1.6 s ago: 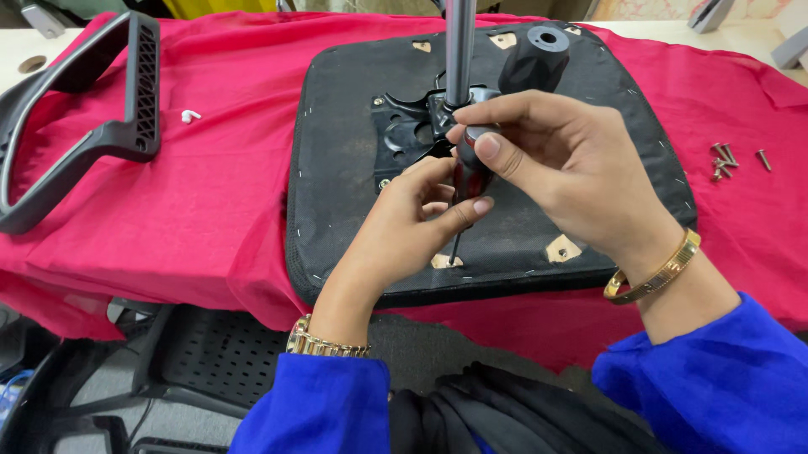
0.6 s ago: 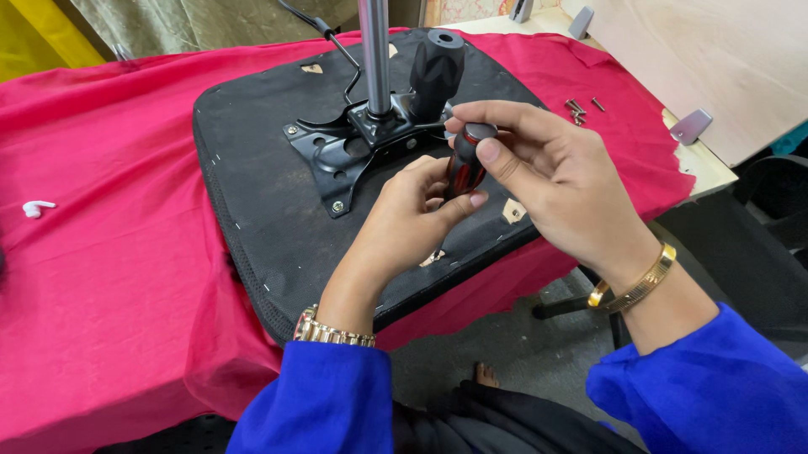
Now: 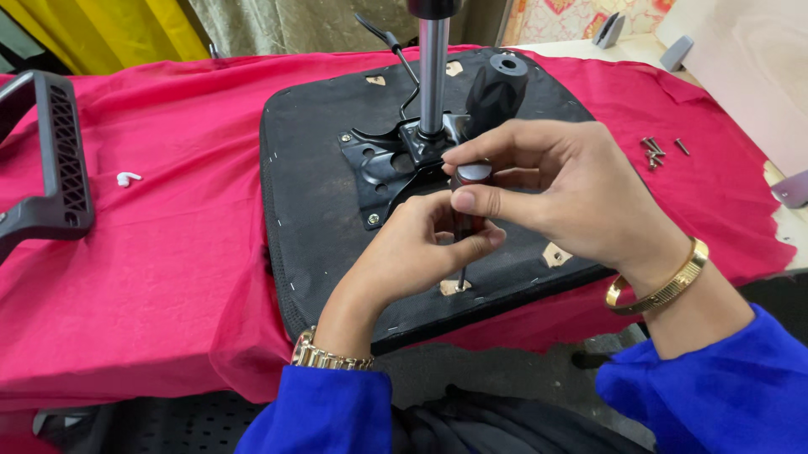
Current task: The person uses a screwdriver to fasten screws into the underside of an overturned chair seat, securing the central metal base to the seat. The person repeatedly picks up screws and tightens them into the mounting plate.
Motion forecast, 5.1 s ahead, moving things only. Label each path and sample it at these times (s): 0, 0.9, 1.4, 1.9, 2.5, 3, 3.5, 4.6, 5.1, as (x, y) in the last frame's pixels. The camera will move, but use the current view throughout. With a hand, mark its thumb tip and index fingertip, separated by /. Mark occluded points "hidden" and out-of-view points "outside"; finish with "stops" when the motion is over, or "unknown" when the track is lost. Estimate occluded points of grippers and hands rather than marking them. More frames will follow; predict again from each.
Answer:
red and black screwdriver: (468, 222) (468, 213) (474, 222) (477, 218) (477, 209) (486, 216) (471, 216) (469, 204) (483, 208)
left hand: (496, 239)/(489, 221) (492, 238)/(488, 224) (491, 249)/(486, 215) (499, 239)/(493, 218) (495, 231)/(482, 195) (501, 240)/(487, 203) (494, 239)/(471, 210) (484, 228)/(468, 217) (495, 233)/(479, 214)
right hand: (465, 192)/(454, 160) (482, 185)/(459, 156) (489, 202)/(478, 154) (498, 180)/(464, 147) (499, 179)/(481, 146) (502, 193)/(499, 156) (470, 184)/(472, 151) (471, 171)/(451, 146) (482, 171)/(474, 141)

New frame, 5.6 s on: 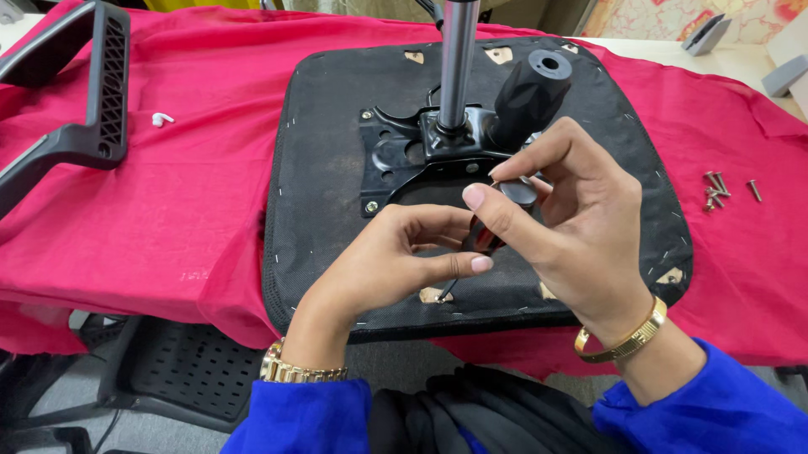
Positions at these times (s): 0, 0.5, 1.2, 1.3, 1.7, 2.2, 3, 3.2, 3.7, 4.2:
red and black screwdriver: (484, 237) (468, 232) (489, 241) (490, 239) (493, 256) (501, 251) (471, 263) (484, 260) (483, 256) (456, 249)
left hand: (484, 266)/(491, 231) (444, 251)/(458, 225) (365, 216)/(388, 216) (365, 216)/(388, 217) (365, 217)/(390, 216) (367, 218)/(391, 218) (367, 220)/(390, 220) (369, 220)/(392, 219) (371, 217)/(391, 219) (431, 305)/(434, 283)
right hand: (479, 191)/(495, 176) (480, 202)/(471, 162) (504, 217)/(497, 182) (498, 216)/(511, 172) (487, 243)/(489, 213) (504, 211)/(531, 183) (501, 252)/(477, 201) (501, 244)/(518, 202) (505, 243)/(488, 201) (484, 228)/(459, 182)

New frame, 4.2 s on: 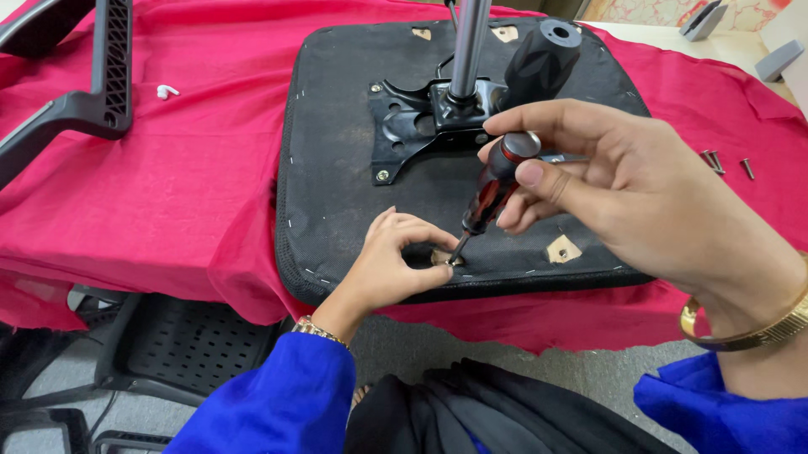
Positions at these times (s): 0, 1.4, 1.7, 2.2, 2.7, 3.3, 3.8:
red and black screwdriver: (490, 197) (474, 204) (482, 207) (448, 215) (475, 196) (495, 189) (659, 168)
small metal screw: (451, 261) (452, 256) (459, 252) (461, 251) (456, 248) (466, 245) hidden
left hand: (446, 271)/(449, 250) (450, 268)/(445, 259) (457, 263)/(451, 252) (455, 262)/(451, 253) (454, 258)/(452, 249) (467, 256)/(463, 247) (585, 207)/(579, 208)
right hand: (520, 173)/(493, 131) (492, 173)/(488, 147) (500, 169)/(518, 141) (465, 195)/(474, 157) (498, 152)/(505, 130) (509, 143)/(525, 126) (742, 122)/(702, 139)

